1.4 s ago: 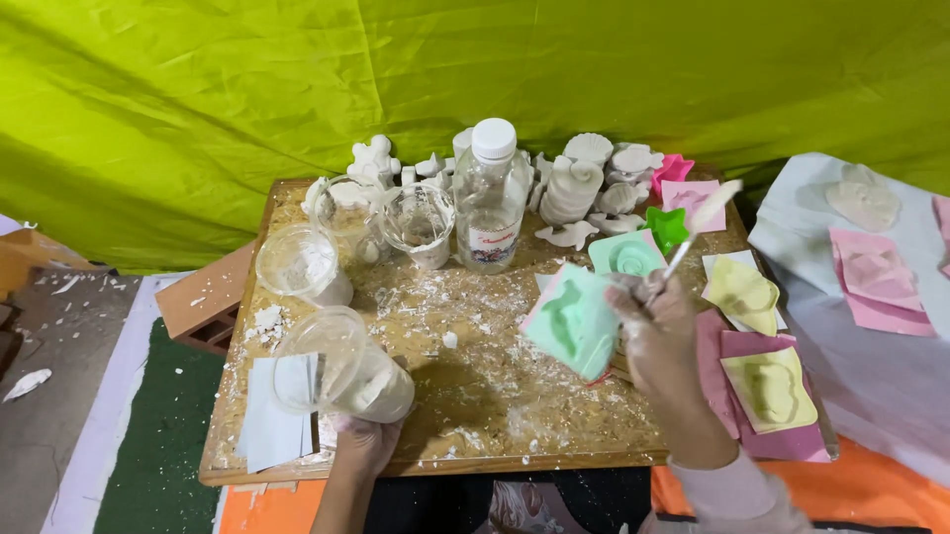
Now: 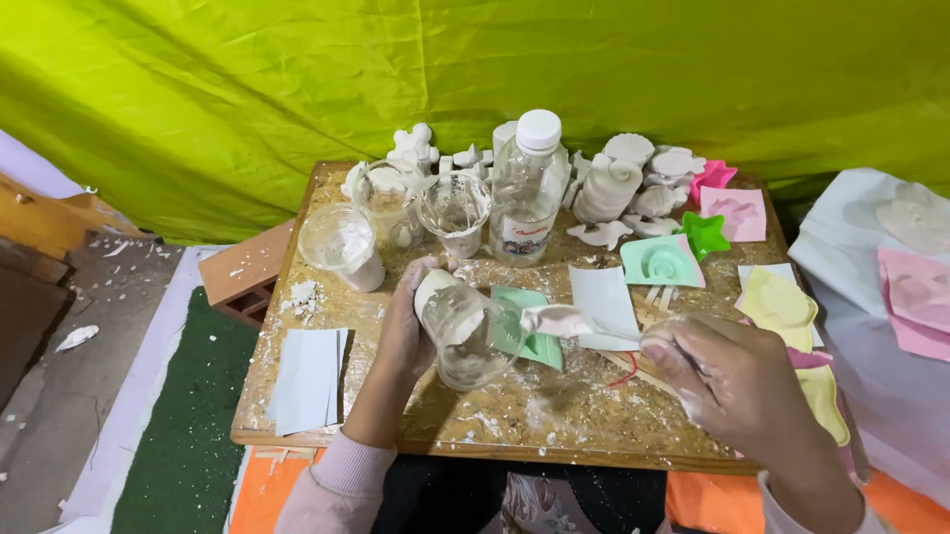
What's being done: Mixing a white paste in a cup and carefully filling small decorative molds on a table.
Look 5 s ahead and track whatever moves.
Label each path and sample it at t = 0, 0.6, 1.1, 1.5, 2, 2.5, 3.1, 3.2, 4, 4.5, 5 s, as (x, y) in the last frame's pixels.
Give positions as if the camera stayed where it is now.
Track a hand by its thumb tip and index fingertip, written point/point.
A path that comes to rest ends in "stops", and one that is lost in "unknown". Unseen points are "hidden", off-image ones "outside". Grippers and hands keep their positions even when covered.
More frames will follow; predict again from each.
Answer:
clear plastic cup of white paste: (465, 326) (479, 310) (493, 295) (489, 298) (473, 295) (467, 297) (456, 302) (456, 303) (443, 303) stops
paste-covered spoon: (594, 328) (515, 319) (528, 305) (533, 301) (539, 298) (539, 295) (542, 299) (543, 296) (543, 307) (545, 297) (533, 308)
left hand: (422, 270)/(438, 260) (454, 247)/(467, 242) (459, 239)/(476, 237) (435, 256)/(446, 255) (420, 268)/(428, 263) (413, 270)/(419, 270) (399, 278)/(409, 276) (400, 279)/(409, 276) (386, 285)/(393, 277) (378, 286)/(385, 279) (377, 289)/(383, 282)
right hand: (650, 342)/(647, 356) (524, 326)/(523, 333) (553, 323)/(555, 325) (566, 315)/(557, 321) (591, 294)/(575, 304) (571, 295)/(577, 305) (575, 294)/(580, 302) (578, 293)/(584, 298) (581, 300)/(571, 310) (597, 297)/(582, 306) (574, 303)/(563, 314)

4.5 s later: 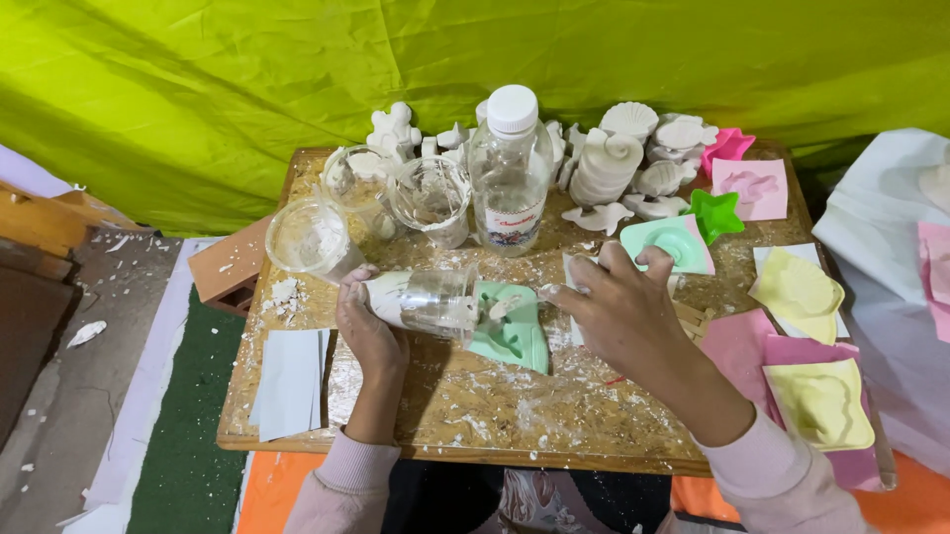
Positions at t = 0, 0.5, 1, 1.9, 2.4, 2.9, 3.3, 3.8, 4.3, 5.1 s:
clear plastic cup of white paste: (423, 301) (420, 302) (420, 304) (441, 306) (453, 298) (457, 295) (461, 296) (453, 296) stops
paste-covered spoon: (530, 298) (517, 310) (525, 322) (491, 294) (496, 296) (509, 303) (527, 314) (532, 334) (537, 352) (541, 364)
left hand: (354, 287)/(363, 279) (353, 291)/(360, 283) (352, 287)/(361, 279) (371, 281)/(379, 272) (387, 262)/(396, 257) (395, 257)/(408, 257) (398, 263)/(412, 262) (387, 266)/(400, 264) stops
right hand: (587, 297)/(571, 307) (562, 304)/(551, 316) (573, 318)/(561, 335) (529, 292)/(528, 302) (537, 290)/(524, 304) (563, 295)/(548, 310) (581, 307)/(566, 318) (566, 348)/(563, 347) (583, 388)/(561, 362) (567, 404)/(563, 384)

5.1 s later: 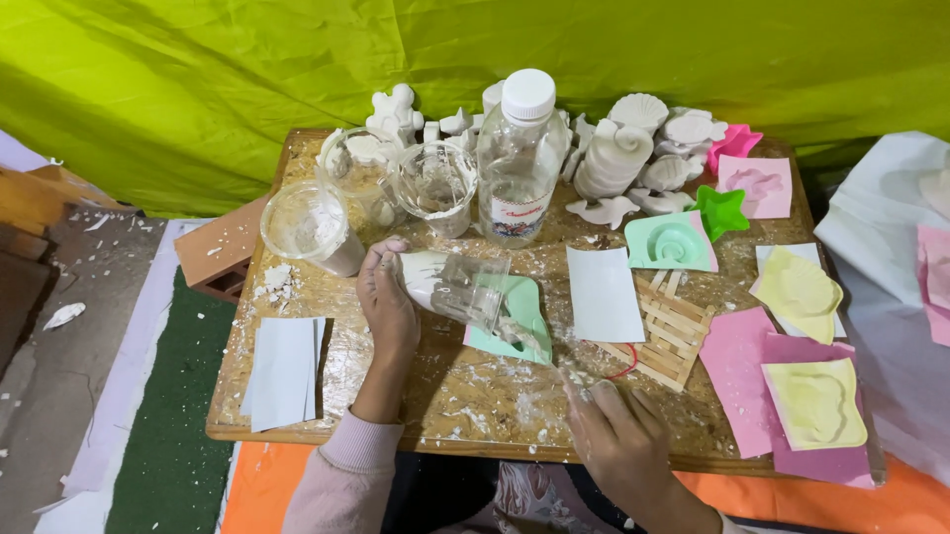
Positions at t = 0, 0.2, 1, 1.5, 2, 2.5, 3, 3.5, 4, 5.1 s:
clear plastic cup of white paste: (453, 286) (452, 287) (446, 285) (444, 284) (446, 285) (445, 288) (444, 285) (442, 285) (429, 285) (434, 307)
paste-covered spoon: (546, 359) (547, 360) (545, 348) (543, 354) (541, 356) (541, 357) (534, 355) (534, 345) (517, 321) (459, 301)
left hand: (389, 254)/(401, 250) (390, 255)/(401, 252) (381, 260)/(392, 253) (379, 262)/(388, 254) (377, 260)/(389, 255) (380, 265)/(390, 257) (378, 261)/(388, 254) (377, 263)/(386, 256) (357, 264)/(367, 256) (380, 253)/(390, 252)
right hand: (572, 400)/(569, 379) (575, 398)/(566, 376) (581, 392)/(582, 382) (572, 387)/(565, 377) (572, 388)/(574, 408) (562, 379)/(560, 382) (554, 383)/(559, 383) (560, 374)/(567, 384) (540, 353)/(532, 328) (496, 316)/(478, 296)

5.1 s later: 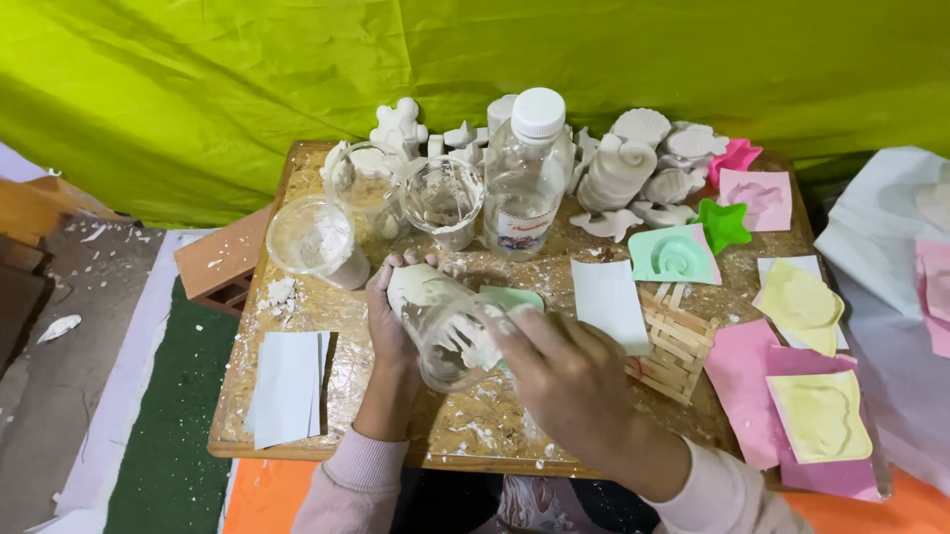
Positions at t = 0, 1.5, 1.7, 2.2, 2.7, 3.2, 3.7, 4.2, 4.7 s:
clear plastic cup of white paste: (444, 322) (442, 288) (430, 289) (415, 366) (441, 430) (456, 461) (457, 486) (460, 490) (464, 482)
paste-covered spoon: (472, 317) (537, 321) (537, 322) (539, 325) (546, 327) (541, 340) (544, 362) stops
mint green silicone mold with elongated cavity: (512, 309) (512, 309) (512, 309) (512, 309) (512, 309) (509, 342) (516, 351) stops
left hand: (390, 267)/(401, 267) (366, 262)/(389, 258) (355, 273)/(376, 267) (392, 321)/(403, 316) (409, 340)/(472, 340) (442, 366)/(479, 365) (417, 397)/(496, 386) (445, 393)/(499, 389) (459, 402)/(499, 389)
right hand: (509, 332)/(491, 312) (596, 337)/(573, 330) (592, 341)/(569, 328) (597, 356)/(574, 334) (600, 361)/(578, 340) (577, 366)/(563, 345) (587, 402)/(578, 384) (574, 399)/(559, 373) (584, 392)/(568, 375)

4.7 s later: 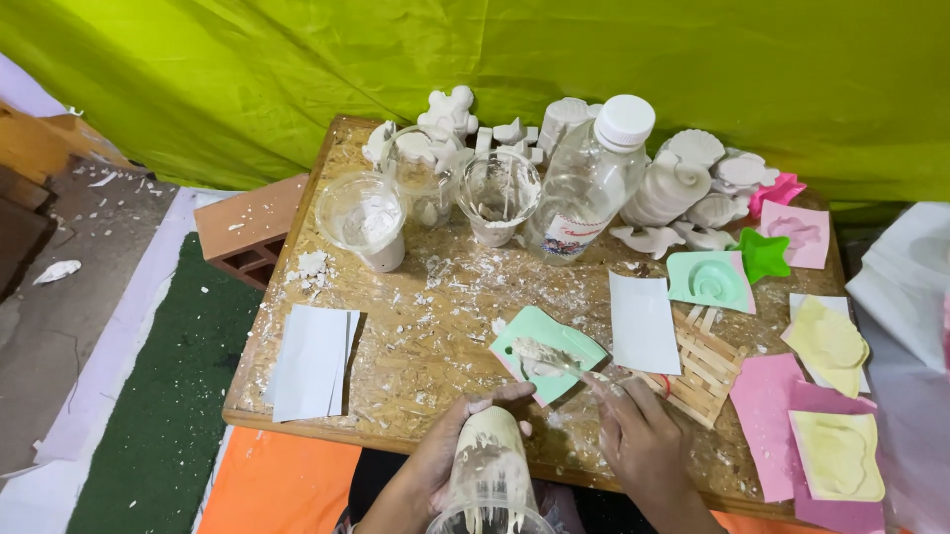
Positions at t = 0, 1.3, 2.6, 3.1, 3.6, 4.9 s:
paste-covered spoon: (567, 366) (583, 385) (567, 363) (574, 363) (587, 365) (605, 364)
left hand: (492, 398)/(530, 390) (493, 405)/(538, 395) (496, 400)/(535, 392) (493, 399)/(535, 389) (492, 401)/(535, 392) (468, 388)/(503, 365)
right hand: (613, 402)/(599, 383) (636, 426)/(610, 394) (629, 390)/(588, 361) (642, 395)/(604, 361) (648, 398)/(617, 368) (664, 390)/(644, 374)

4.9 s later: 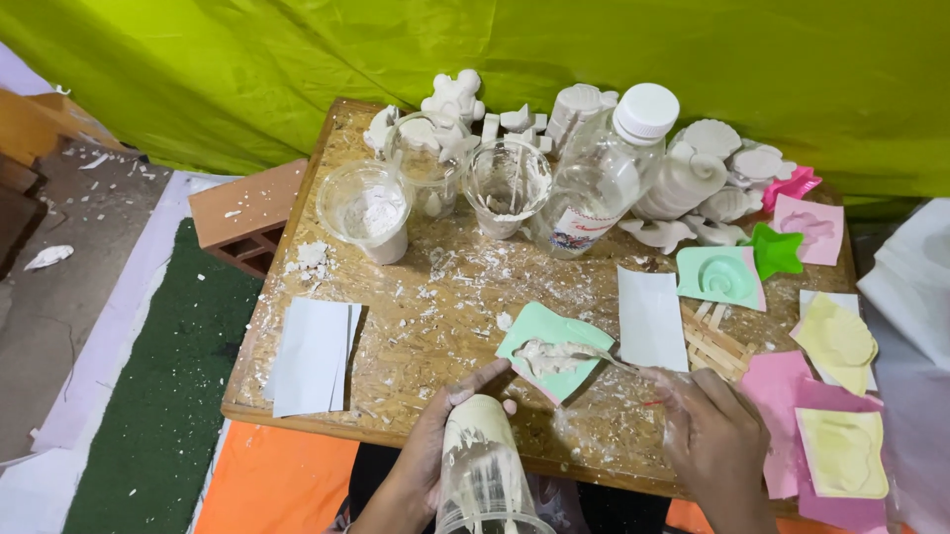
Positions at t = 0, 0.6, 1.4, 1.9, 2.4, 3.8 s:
clear plastic cup of white paste: (484, 473) (482, 475) (480, 476) (475, 474) (461, 428) (490, 351)
paste-covered spoon: (612, 360) (611, 359) (600, 369) (590, 373) (588, 360) (527, 373)
left hand: (472, 385)/(508, 361) (467, 386)/(506, 365) (470, 388)/(507, 365) (461, 389)/(504, 367) (422, 352)/(453, 342) (472, 280)/(487, 285)
right hand: (672, 388)/(651, 371) (672, 395)/(646, 363) (645, 398)/(639, 381) (639, 407)/(635, 393) (630, 400)/(626, 376) (549, 367)/(560, 382)

